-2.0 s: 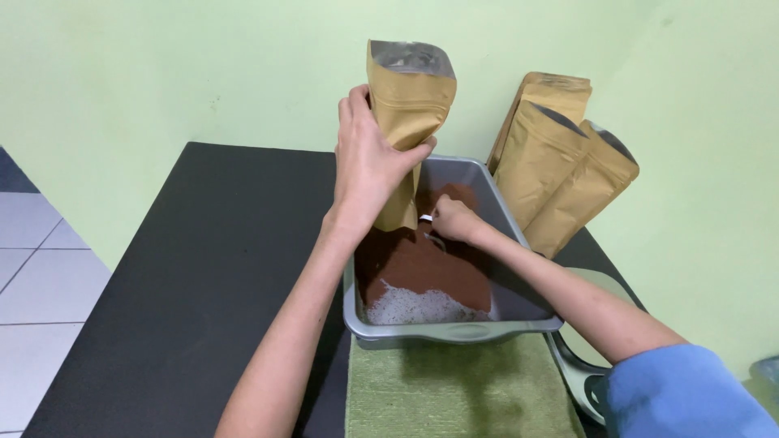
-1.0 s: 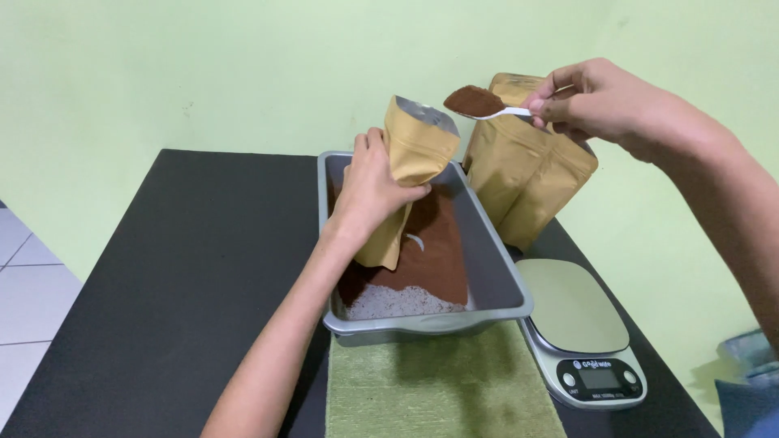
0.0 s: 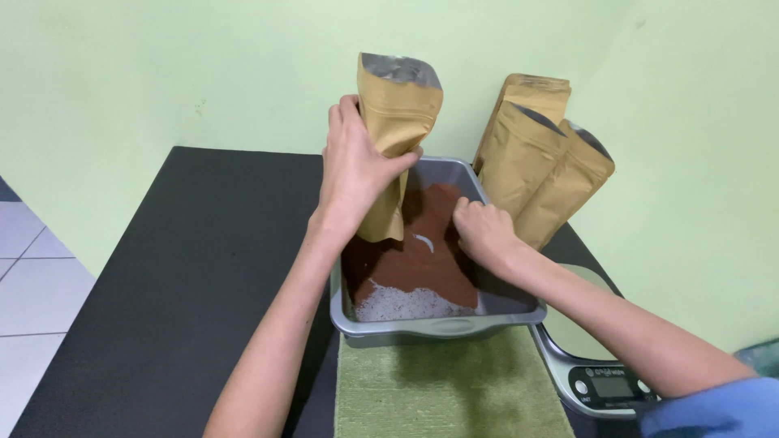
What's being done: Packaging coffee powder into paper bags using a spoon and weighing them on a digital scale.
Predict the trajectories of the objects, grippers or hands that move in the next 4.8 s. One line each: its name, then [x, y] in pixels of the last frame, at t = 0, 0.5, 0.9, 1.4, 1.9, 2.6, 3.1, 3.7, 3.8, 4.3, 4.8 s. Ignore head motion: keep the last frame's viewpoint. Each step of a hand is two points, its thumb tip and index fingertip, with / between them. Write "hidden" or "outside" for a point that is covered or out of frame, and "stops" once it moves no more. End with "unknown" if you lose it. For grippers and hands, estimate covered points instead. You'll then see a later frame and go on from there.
brown kraft paper pouch: [394, 144] [404, 149] [400, 166] [412, 183] [406, 167] [382, 117] [386, 121] [386, 122] [389, 121] [392, 133] [403, 163]
white plastic spoon: [443, 175] [420, 212] [445, 191] [510, 111] [492, 83] [436, 191] [443, 187] [444, 215] [442, 219] [428, 217] [491, 155]
left hand: [415, 160]/[365, 104] [421, 168]/[375, 110] [423, 179]/[379, 129] [435, 193]/[397, 156] [432, 177]/[389, 129] [410, 123]/[349, 83] [414, 129]/[355, 86] [415, 129]/[354, 85] [415, 130]/[357, 87] [412, 149]/[363, 95] [423, 176]/[381, 125]
right hand: [469, 233]/[468, 216] [429, 210]/[429, 210] [462, 191]/[460, 190] [546, 109]/[542, 119] [546, 89]/[533, 81] [461, 191]/[456, 197] [466, 204]/[461, 195] [465, 225]/[460, 218] [463, 229]/[457, 227] [440, 226]/[440, 222] [520, 156]/[516, 170]

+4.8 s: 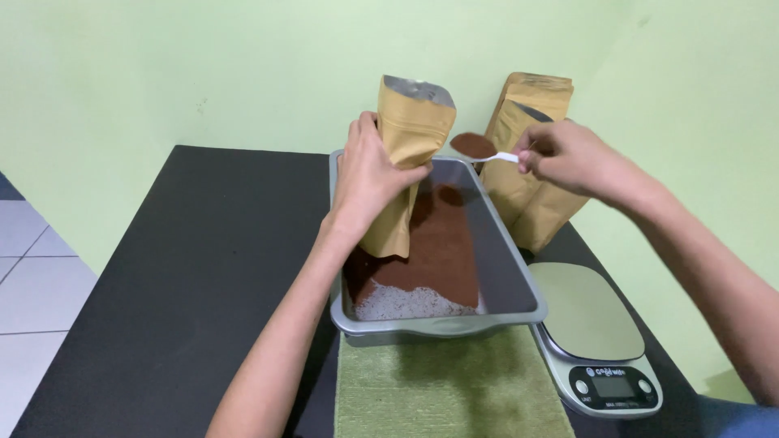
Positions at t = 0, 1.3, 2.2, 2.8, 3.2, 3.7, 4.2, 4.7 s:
brown kraft paper pouch: [405, 163] [388, 124] [397, 150] [423, 179] [422, 178] [409, 114] [466, 216] [528, 365]
white plastic spoon: [494, 155] [441, 202] [451, 192] [508, 104] [491, 103] [488, 296] [494, 290] [576, 318]
left hand: [426, 176]/[384, 124] [415, 139]/[357, 88] [417, 162]/[372, 113] [441, 192]/[404, 149] [444, 188]/[404, 145] [446, 124]/[381, 77] [537, 225]/[468, 110] [592, 412]/[489, 280]
right hand: [523, 156]/[519, 169] [459, 216]/[458, 204] [467, 196]/[466, 202] [541, 105]/[542, 125] [563, 104]/[533, 108] [505, 276]/[503, 286] [518, 276]/[510, 281] [594, 327]/[555, 293]

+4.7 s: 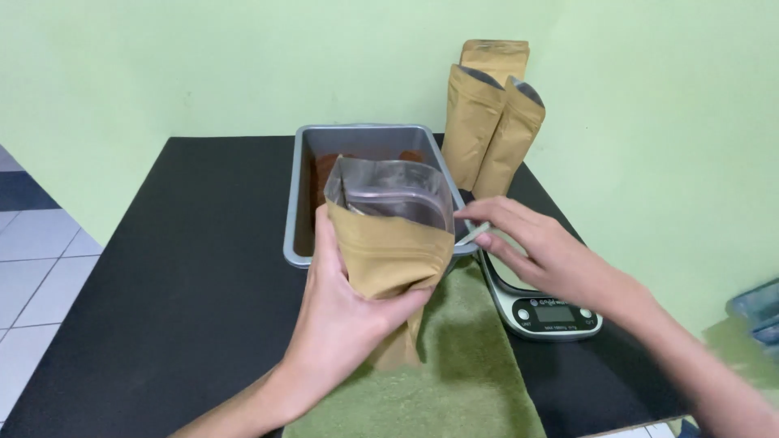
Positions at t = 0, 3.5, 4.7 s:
brown kraft paper pouch: [392, 255] [368, 338] [455, 282]
white plastic spoon: [470, 236] [446, 252] hidden
left hand: [437, 285]/[365, 194] [338, 333]/[342, 355] [417, 342]/[412, 257]
right hand: [480, 240]/[456, 218] [457, 243]/[473, 238] [478, 315]/[473, 314]

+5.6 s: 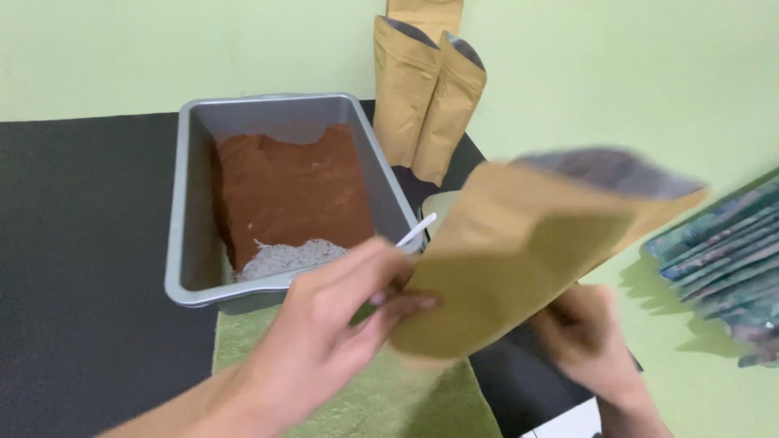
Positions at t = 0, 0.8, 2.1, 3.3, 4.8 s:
brown kraft paper pouch: [529, 249] [388, 311] [363, 376] [336, 368] hidden
digital kitchen scale: [441, 209] [441, 209] [441, 209] [497, 258] [512, 275]
left hand: [425, 300]/[412, 296] [349, 355]/[357, 345] [261, 424]/[268, 384] [321, 413]/[306, 326] unknown
right hand: [530, 297]/[551, 326] [553, 294]/[534, 291] [436, 358]/[426, 328] [525, 183]/[491, 201] [542, 217]/[538, 225]

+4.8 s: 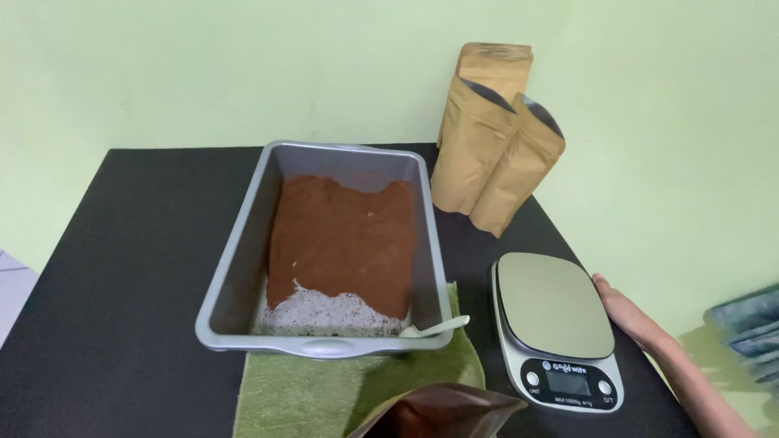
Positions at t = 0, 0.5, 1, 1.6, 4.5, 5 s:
brown kraft paper pouch: hidden [366, 425] [387, 426] [423, 429] hidden hidden
white plastic spoon: [435, 328] [435, 328] [435, 328] [435, 328] [375, 324] [364, 292]
gray plastic tray of coffee powder: [335, 249] [335, 249] [335, 249] [344, 245] [351, 259] [351, 259]
right hand: [595, 271]/[587, 277] [583, 249]/[555, 245] [559, 250]/[541, 241] [435, 224]/[451, 238] [393, 296]/[394, 292] [392, 273]/[394, 269]

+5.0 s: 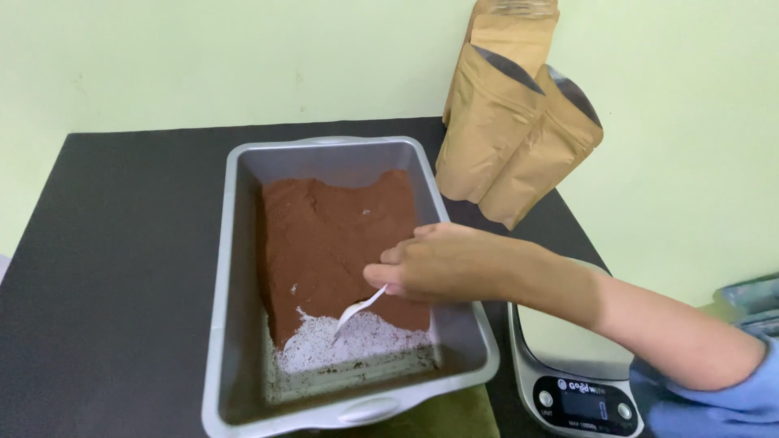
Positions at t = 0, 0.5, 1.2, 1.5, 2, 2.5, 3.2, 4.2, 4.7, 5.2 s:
brown kraft paper pouch: hidden outside outside outside [319, 379] outside [713, 321] [659, 263] stops
white plastic spoon: [362, 305] [443, 343] [344, 339] stops
right hand: [392, 286]/[394, 280] [478, 397]/[452, 336] [353, 293]/[336, 244] [408, 259]/[343, 262] outside [498, 436]/outside [711, 368]/[698, 386] unknown

